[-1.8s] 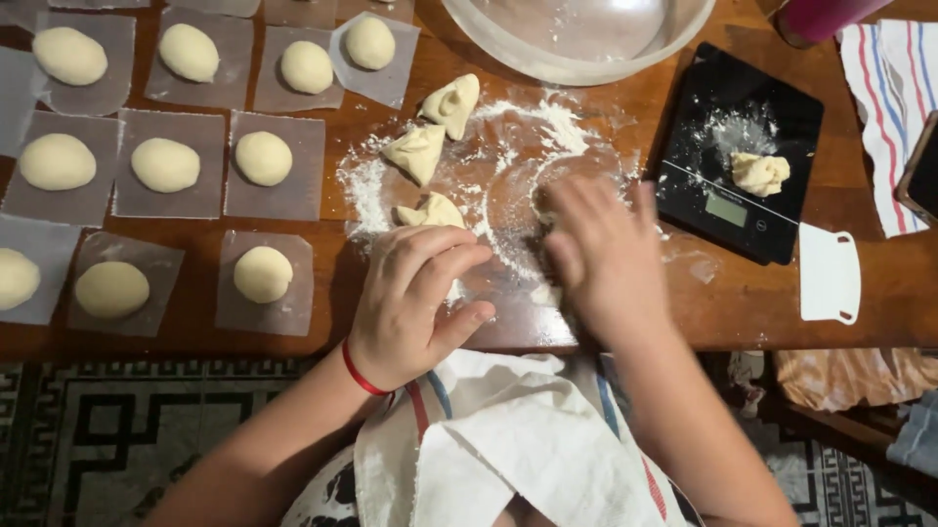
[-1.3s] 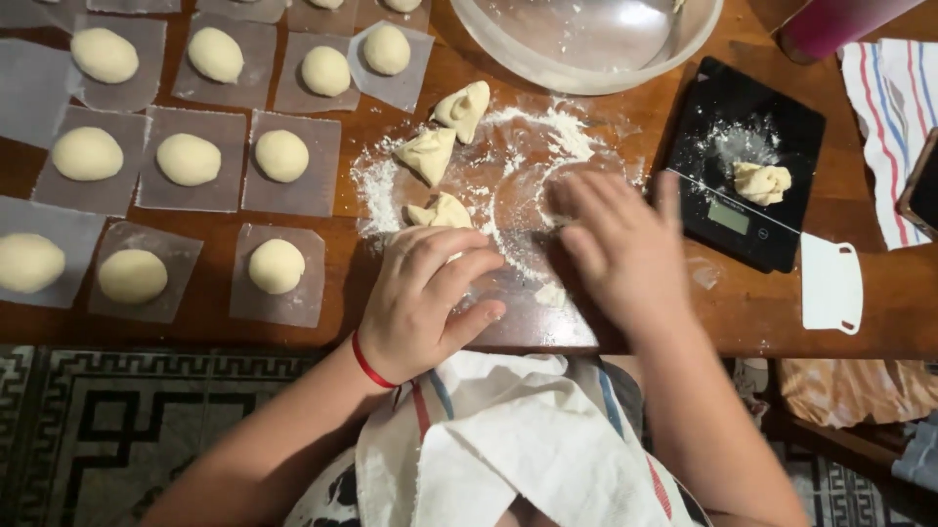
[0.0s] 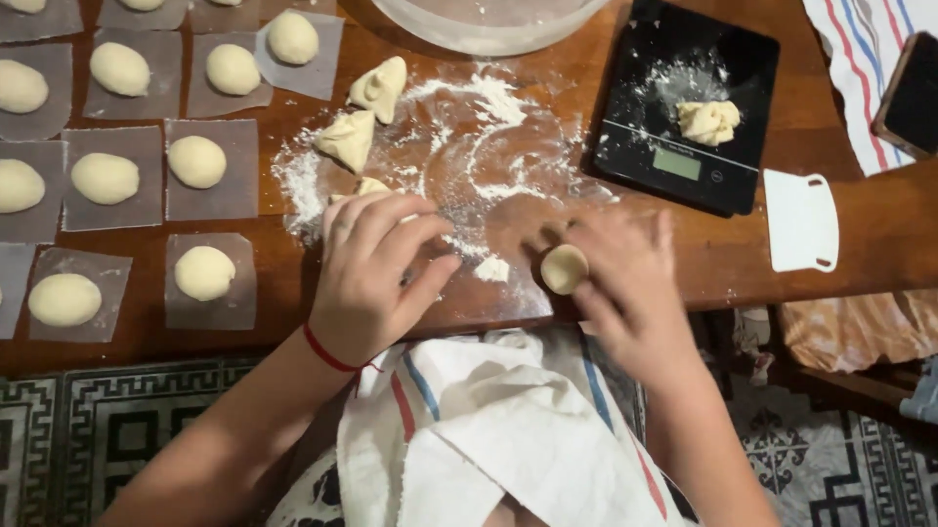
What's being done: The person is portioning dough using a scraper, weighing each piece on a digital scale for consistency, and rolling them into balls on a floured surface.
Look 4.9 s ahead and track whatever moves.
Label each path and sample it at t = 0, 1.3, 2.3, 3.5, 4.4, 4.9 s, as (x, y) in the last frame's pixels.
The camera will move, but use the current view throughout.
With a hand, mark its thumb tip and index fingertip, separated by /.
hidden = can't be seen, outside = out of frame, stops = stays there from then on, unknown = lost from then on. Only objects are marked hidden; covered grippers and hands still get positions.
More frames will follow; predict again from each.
smooth dough ball: (564, 268) outside outside stops
piece of dough: (369, 189) (369, 189) (388, 193) (504, 209) (510, 195) (505, 237)
left hand: (458, 261)/(454, 230) outside (95, 145)/(79, 94) (498, 208)/(502, 179) (514, 243)/(520, 179) (477, 215)/(524, 184)
right hand: (581, 284)/(568, 237) (632, 197)/(641, 180) (407, 223)/(383, 189) (524, 202)/(519, 188) (521, 217)/(531, 201) (503, 253)/(520, 215)

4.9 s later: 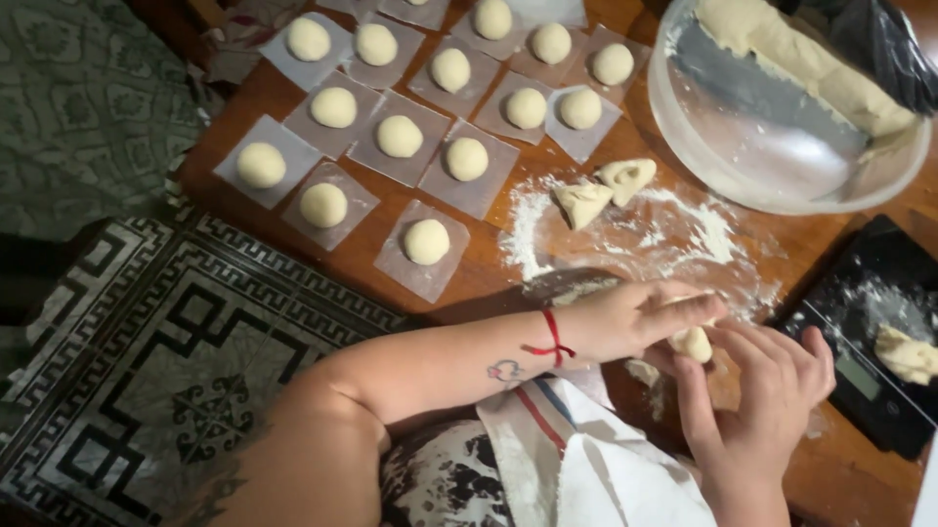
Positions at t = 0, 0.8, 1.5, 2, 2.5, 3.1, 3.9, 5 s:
piece of dough: (692, 341) (682, 321) (665, 313) (657, 320) (692, 330) (655, 312) (644, 324) (675, 306)
left hand: (712, 316)/(718, 305) (700, 324)/(707, 304) (705, 336)/(706, 302) (695, 319)/(707, 304) (708, 320)/(688, 303) (695, 311)/(708, 295) (700, 281)/(699, 306) (701, 323)/(698, 292)
right hand: (681, 353)/(716, 331) (726, 337)/(742, 311) (690, 331)/(724, 315) (672, 344)/(729, 320) (717, 344)/(741, 317) (665, 336)/(728, 316) (668, 343)/(685, 319) (707, 334)/(718, 317)

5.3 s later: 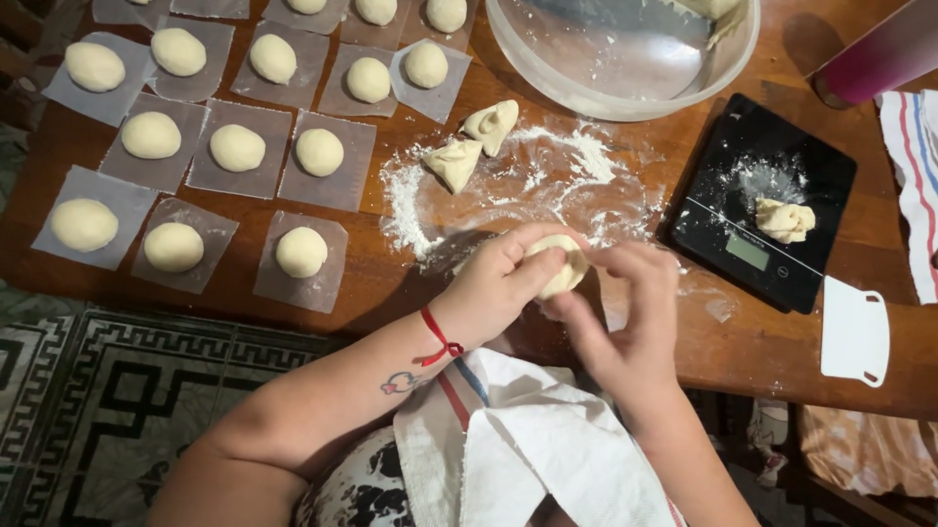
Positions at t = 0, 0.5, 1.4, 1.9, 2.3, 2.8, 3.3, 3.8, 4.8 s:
piece of dough: (557, 263) (552, 266) (549, 280) (544, 261) (528, 266) (532, 266) (520, 292) (564, 310) hidden
left hand: (560, 252)/(576, 236) (558, 248)/(572, 241) (569, 246)/(588, 258) (566, 246)/(584, 260) (552, 231)/(563, 261) (554, 283)/(589, 229) (516, 304)/(571, 211) (500, 278)/(513, 217) (521, 266)/(529, 232)
right hand: (552, 295)/(590, 253) (544, 298)/(586, 256) (557, 289)/(576, 266) (554, 287)/(575, 255) (549, 285)/(555, 242) (567, 284)/(520, 299) (557, 291)/(524, 278) (565, 297)/(566, 250) (518, 286)/(516, 235)

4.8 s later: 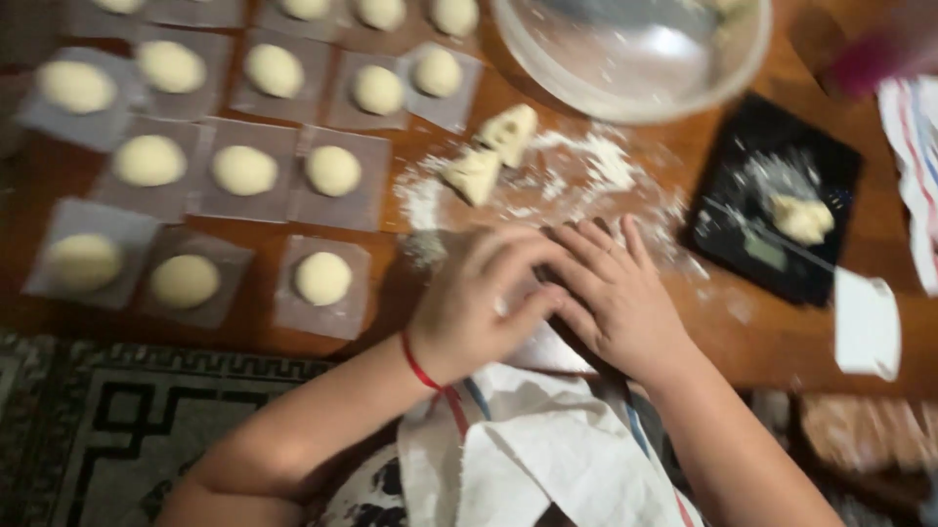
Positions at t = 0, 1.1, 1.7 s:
left hand: (566, 289)/(572, 252) outside outside
right hand: (549, 300)/(543, 246) (558, 277)/(551, 214) (553, 275)/(548, 212)

